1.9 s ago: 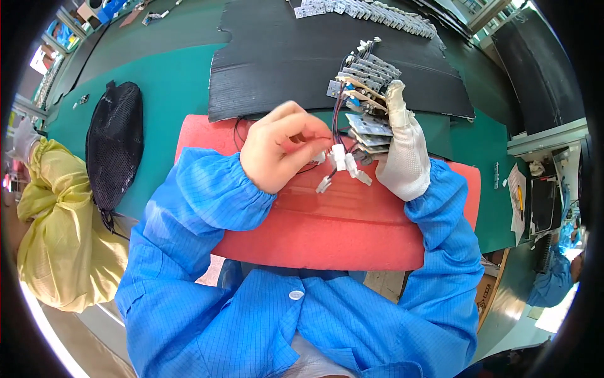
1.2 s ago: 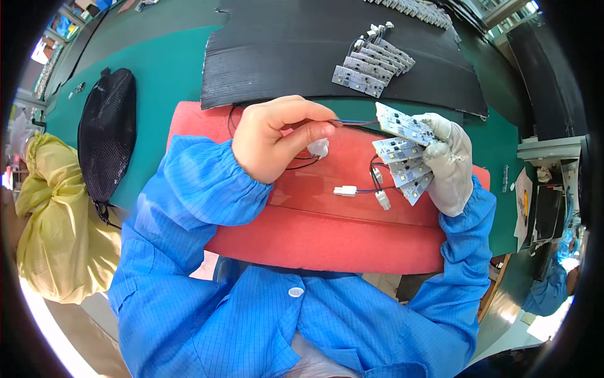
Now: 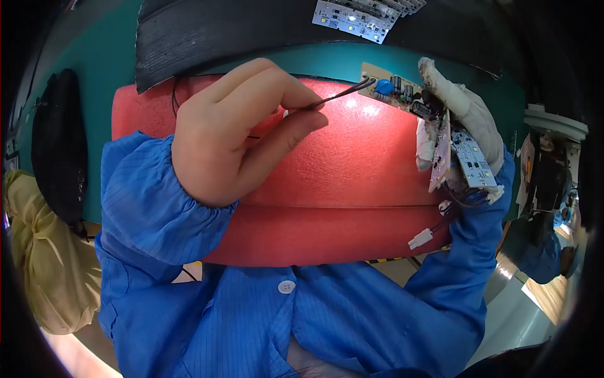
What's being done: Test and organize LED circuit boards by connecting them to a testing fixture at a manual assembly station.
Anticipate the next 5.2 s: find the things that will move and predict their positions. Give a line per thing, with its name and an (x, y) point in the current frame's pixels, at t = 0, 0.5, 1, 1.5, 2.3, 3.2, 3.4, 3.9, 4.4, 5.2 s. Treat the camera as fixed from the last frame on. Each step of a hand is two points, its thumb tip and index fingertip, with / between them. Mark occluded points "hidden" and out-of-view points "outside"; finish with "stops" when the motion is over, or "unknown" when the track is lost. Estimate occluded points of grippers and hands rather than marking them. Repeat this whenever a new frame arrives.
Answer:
bunch of wired LED boards: (461, 159) (460, 157) (441, 138) (417, 87) (431, 165) (446, 144) (447, 141) (436, 113) (446, 148) (443, 171)
LED board with white plug: (398, 92) (404, 85) (403, 65) hidden hidden hidden hidden hidden hidden hidden
LED board with white plug: hidden hidden hidden (409, 36) (427, 82) (403, 77) (405, 73) (411, 42) hidden hidden
LED board with white plug: hidden hidden hidden hidden hidden hidden hidden (425, 93) (431, 76) (414, 96)
left hand: (296, 116)/(301, 103) (297, 117)/(303, 104) (301, 118)/(302, 103) (227, 13)/(237, 19) (306, 91)/(314, 79) (297, 117)/(309, 94) (294, 117)/(309, 94) (300, 105)/(294, 96) (334, 77)/(332, 37) (303, 124)/(309, 100)
right hand: (424, 150)/(430, 71) (420, 136)/(415, 64) (459, 67)/(395, 84) (453, 60)/(400, 46) (463, 135)/(410, 79) (425, 112)/(406, 68) (453, 74)/(418, 84) (465, 65)/(409, 83) (510, 90)/(400, 31) (453, 114)/(419, 87)

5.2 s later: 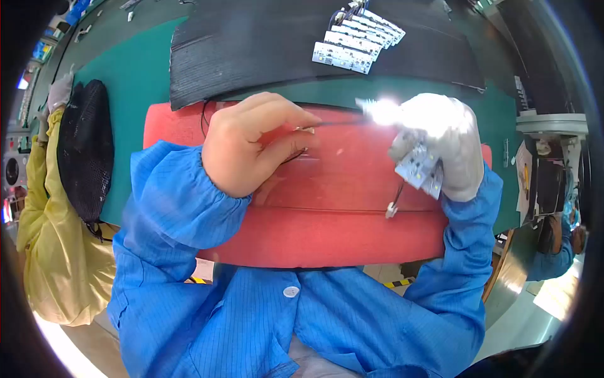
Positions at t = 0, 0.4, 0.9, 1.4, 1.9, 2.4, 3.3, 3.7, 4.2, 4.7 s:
bunch of wired LED boards: (420, 170) (422, 160) (426, 154) (409, 95) (414, 136) (423, 125) (434, 157) (427, 163) (428, 156) (415, 111)
LED board with white plug: (389, 112) (374, 105) (380, 97) (317, 81) hidden hidden hidden hidden hidden hidden
LED board with white plug: hidden hidden hidden hidden (390, 82) (402, 71) (385, 116) (372, 114) (371, 99) hidden
left hand: (305, 141)/(308, 121) (310, 139)/(312, 115) (301, 130)/(308, 115) (254, 74)/(261, 71) (339, 137)/(349, 119) (333, 135)/(341, 119) (306, 135)/(308, 119) (304, 136)/(308, 120) (306, 135)/(309, 115) (174, 17)/(176, 8)
right hand: (418, 120)/(396, 106) (408, 103)/(383, 85) (413, 104)/(392, 69) (433, 76)/(396, 68) (425, 90)/(390, 61) (432, 82)/(402, 55) (420, 123)/(401, 96) (407, 120)/(385, 106) (396, 130)/(383, 95) (450, 82)/(408, 67)

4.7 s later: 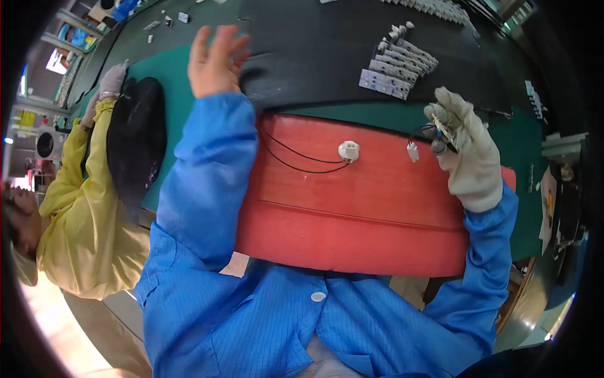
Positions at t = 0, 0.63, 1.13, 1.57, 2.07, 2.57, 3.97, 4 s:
bunch of wired LED boards: (444, 131) (414, 119) (428, 142) (421, 123) (411, 130) (409, 128) (467, 106) (480, 99)
left hand: (241, 32)/(241, 24) (350, 131)/(363, 123) (347, 144)/(358, 134) (347, 142)/(358, 130) (348, 143)/(357, 128) (338, 145)/(348, 127) (267, 70)/(272, 64) (271, 74)/(276, 68)
right hand: (472, 105)/(438, 93) (434, 144)/(416, 114) (441, 156)/(437, 109) (452, 113)/(427, 119) (438, 112)/(422, 124) (433, 115)/(419, 134) (461, 95)/(445, 93) (476, 89)/(463, 86)

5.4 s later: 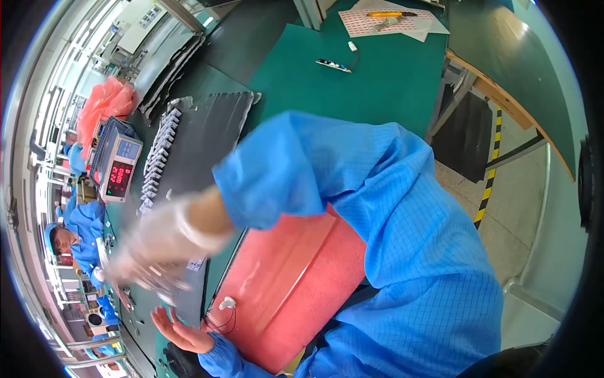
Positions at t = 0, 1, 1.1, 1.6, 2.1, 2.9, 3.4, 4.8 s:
bunch of wired LED boards: (159, 279) (220, 298) (225, 298) (246, 288) (251, 248) (245, 247) (231, 242) (248, 265)
LED board with white plug: hidden (180, 299) (181, 300) (216, 273) (215, 264) (209, 262) (175, 274) hidden
LED board with white plug: hidden hidden hidden hidden hidden hidden (216, 245) (215, 269)
left hand: (173, 323)/(154, 312) (205, 321)/(204, 305) (203, 315)/(202, 304) (222, 299)/(216, 297) (223, 299)/(215, 300) (224, 301)/(214, 298) (179, 299)/(179, 294) (226, 304)/(217, 301)
right hand: (127, 274)/(139, 271) (203, 288)/(193, 286) (204, 292)/(202, 289) (224, 286)/(224, 272) (207, 236)/(204, 237) (194, 241)/(228, 235) (191, 228)/(214, 241) (221, 265)/(221, 249)

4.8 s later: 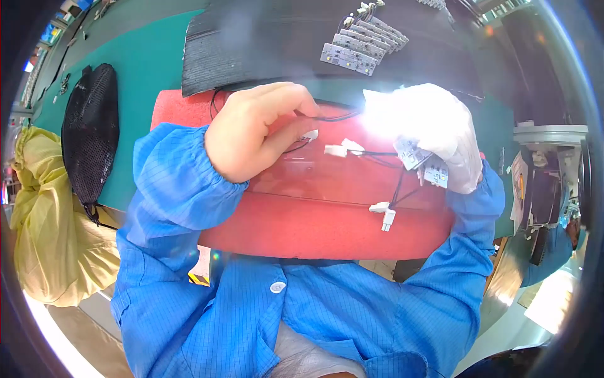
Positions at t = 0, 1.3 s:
bunch of wired LED boards: (423, 161) (407, 155)
LED board with white plug: (389, 109) (363, 113)
left hand: (305, 127)/(308, 113) (318, 124)/(315, 110)
right hand: (421, 128)/(397, 104) (397, 131)/(383, 98)

